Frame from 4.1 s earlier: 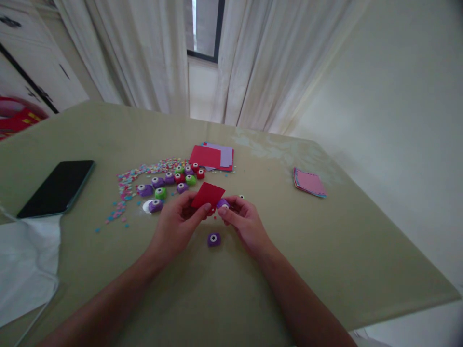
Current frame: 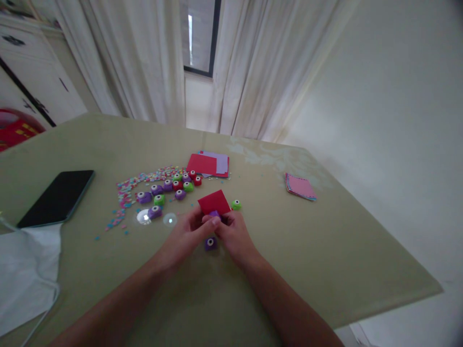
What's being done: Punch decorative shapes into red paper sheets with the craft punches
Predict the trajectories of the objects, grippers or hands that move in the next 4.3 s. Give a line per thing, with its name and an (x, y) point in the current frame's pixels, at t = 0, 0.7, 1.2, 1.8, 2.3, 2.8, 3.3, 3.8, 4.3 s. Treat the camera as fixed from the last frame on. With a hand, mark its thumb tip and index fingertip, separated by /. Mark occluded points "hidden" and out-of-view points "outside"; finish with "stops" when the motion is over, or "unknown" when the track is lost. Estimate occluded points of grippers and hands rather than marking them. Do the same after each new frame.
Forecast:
small red paper sheet: (214, 203) (212, 204) (195, 195) (211, 205) (218, 231) (183, 193) (194, 194) (203, 199) (197, 194)
green craft punch: (159, 200) (159, 200) (159, 200) (159, 200) (158, 200) (213, 203) (216, 208) (214, 210) (212, 209)
left hand: (219, 216)/(221, 206) (217, 214)/(221, 205) (195, 195)/(200, 198) (209, 207)/(210, 209) (213, 236)/(218, 231) (181, 195)/(182, 195) (191, 197)/(194, 198) (201, 203)/(202, 210) (196, 201)/(198, 206)
right hand: (203, 217)/(205, 227) (201, 216)/(199, 222) (200, 225)/(208, 213) (207, 222)/(209, 217) (167, 203)/(153, 203) (211, 203)/(207, 194) (203, 218)/(209, 200) stops

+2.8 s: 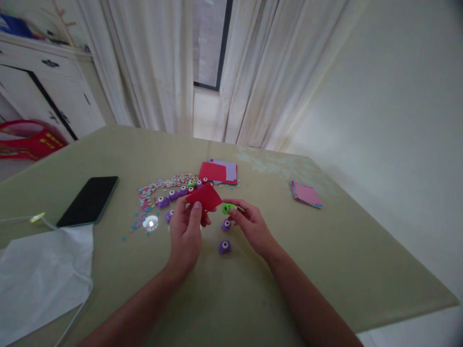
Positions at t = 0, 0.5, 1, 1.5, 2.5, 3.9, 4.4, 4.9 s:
small red paper sheet: (204, 198) (210, 200) (219, 204) (214, 199) (219, 202) (223, 205) (224, 212) (222, 213)
left hand: (202, 200)/(202, 200) (209, 202)/(210, 203) (218, 208)/(218, 214) (213, 206)/(214, 210) (220, 209)/(219, 207) (226, 211)/(216, 205) (222, 212)/(223, 212) (219, 213)/(220, 216)
right hand: (228, 208)/(222, 200) (221, 221)/(224, 205) (221, 219)/(224, 209) (222, 219)/(224, 208) (223, 216)/(225, 208) (229, 210)/(227, 211) (225, 214)/(220, 216) (223, 215)/(218, 220)

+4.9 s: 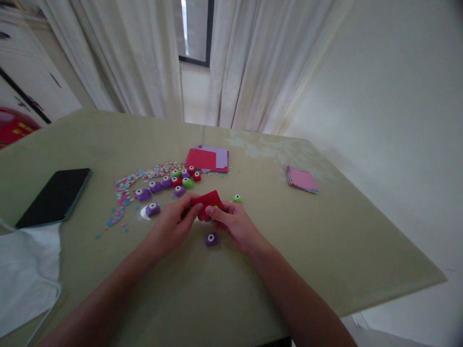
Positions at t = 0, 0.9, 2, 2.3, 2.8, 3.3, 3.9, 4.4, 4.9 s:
small red paper sheet: (207, 204) (203, 202) (205, 198) (208, 196) (220, 238) (230, 273) (230, 271) stops
green craft punch: (213, 209) (211, 211) (211, 207) (212, 207) (233, 236) (241, 265) (239, 267) (241, 267) (243, 268)
left hand: (203, 205)/(205, 208) (218, 216)/(216, 205) (220, 217)/(217, 202) (221, 221)/(216, 195) (193, 203)/(202, 186) (232, 245)/(236, 232) (224, 286)/(233, 280) (225, 283)/(234, 279) (227, 284)/(236, 279)
right hand: (205, 208)/(203, 212) (200, 215)/(200, 215) (200, 212)/(201, 207) (207, 205)/(206, 199) (223, 240)/(227, 239) (235, 274)/(234, 252) (240, 265)/(239, 262) (241, 266)/(240, 263) (279, 247)/(286, 276)

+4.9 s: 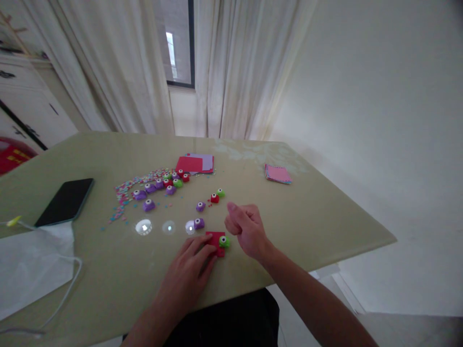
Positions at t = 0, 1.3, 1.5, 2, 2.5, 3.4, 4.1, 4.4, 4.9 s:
small red paper sheet: (216, 243) (216, 243) (213, 244) (210, 249) (191, 195) (196, 197) (200, 198) stops
green craft punch: (225, 242) (233, 234) (232, 234) (235, 212) (217, 191) (211, 198) (210, 205) stops
left hand: (212, 255)/(219, 251) (211, 256)/(216, 251) (211, 256)/(214, 249) (208, 248)/(215, 234) (198, 192)/(192, 185) (201, 201)/(199, 196) (203, 203)/(201, 198) (200, 199)/(204, 201) (200, 197)/(200, 210)
right hand: (237, 206)/(249, 232) (229, 237)/(226, 231) (228, 239)/(226, 231) (235, 209)/(227, 207) (209, 195)/(210, 187) (201, 205)/(204, 203) (200, 206)/(202, 210) (204, 200)/(205, 211) (201, 205)/(203, 214)

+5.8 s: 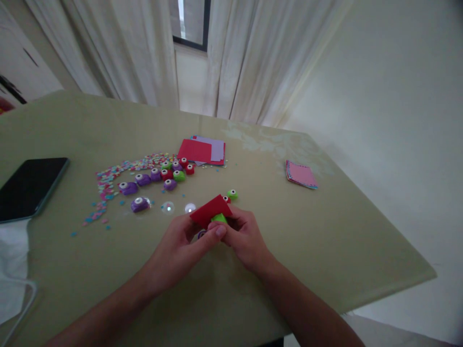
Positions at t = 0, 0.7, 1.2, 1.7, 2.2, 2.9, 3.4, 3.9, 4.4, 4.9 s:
small red paper sheet: (211, 210) (211, 203) (212, 200) (210, 201) (214, 198) (218, 198) (215, 198) (215, 201) stops
green craft punch: (219, 221) (218, 215) (222, 212) (215, 214) (217, 213) (215, 211) (213, 211) stops
left hand: (226, 227)/(228, 224) (226, 227)/(221, 202) (217, 217)/(214, 202) (207, 204)/(208, 211) (206, 200)/(211, 205) (221, 221)/(217, 206) (219, 218)/(217, 204) (220, 220)/(217, 205) (222, 221)/(218, 205) (223, 222)/(219, 206)
right hand: (208, 226)/(206, 222) (207, 222)/(209, 217) (215, 217)/(218, 205) (212, 220)/(212, 205) (218, 215)/(214, 204) (218, 217)/(216, 202) (219, 216)/(217, 206) (222, 212)/(219, 206) (218, 215)/(217, 204) (225, 208)/(223, 204)

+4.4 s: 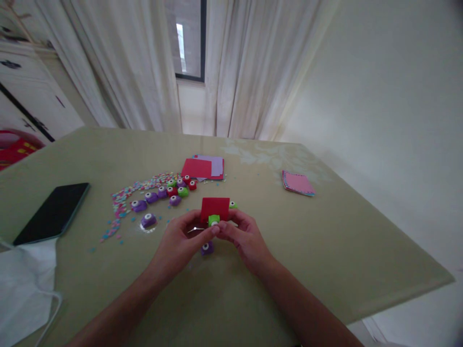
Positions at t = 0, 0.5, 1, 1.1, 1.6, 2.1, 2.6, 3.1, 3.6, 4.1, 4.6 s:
small red paper sheet: (216, 209) (215, 212) (218, 214) (218, 212) (217, 213) (217, 213) (216, 213) (219, 217) (220, 220) stops
green craft punch: (214, 222) (214, 223) (216, 227) (216, 225) (216, 225) (215, 226) (215, 226) (218, 230) (219, 234) stops
left hand: (221, 228)/(218, 215) (222, 229)/(219, 215) (223, 231)/(222, 217) (223, 231)/(222, 217) (223, 231)/(223, 217) (224, 232)/(223, 215) (223, 231)/(222, 218) (227, 239)/(223, 225) (226, 243)/(224, 225) (227, 246)/(225, 228) (228, 244)/(226, 229)
right hand: (218, 223)/(217, 214) (224, 216)/(222, 214) (221, 218)/(221, 218) (222, 218)/(221, 218) (221, 219)/(221, 219) (221, 219)/(220, 219) (220, 221)/(219, 217) (212, 244)/(206, 230) (215, 247)/(209, 230) (215, 250)/(208, 235) (215, 248)/(212, 243)

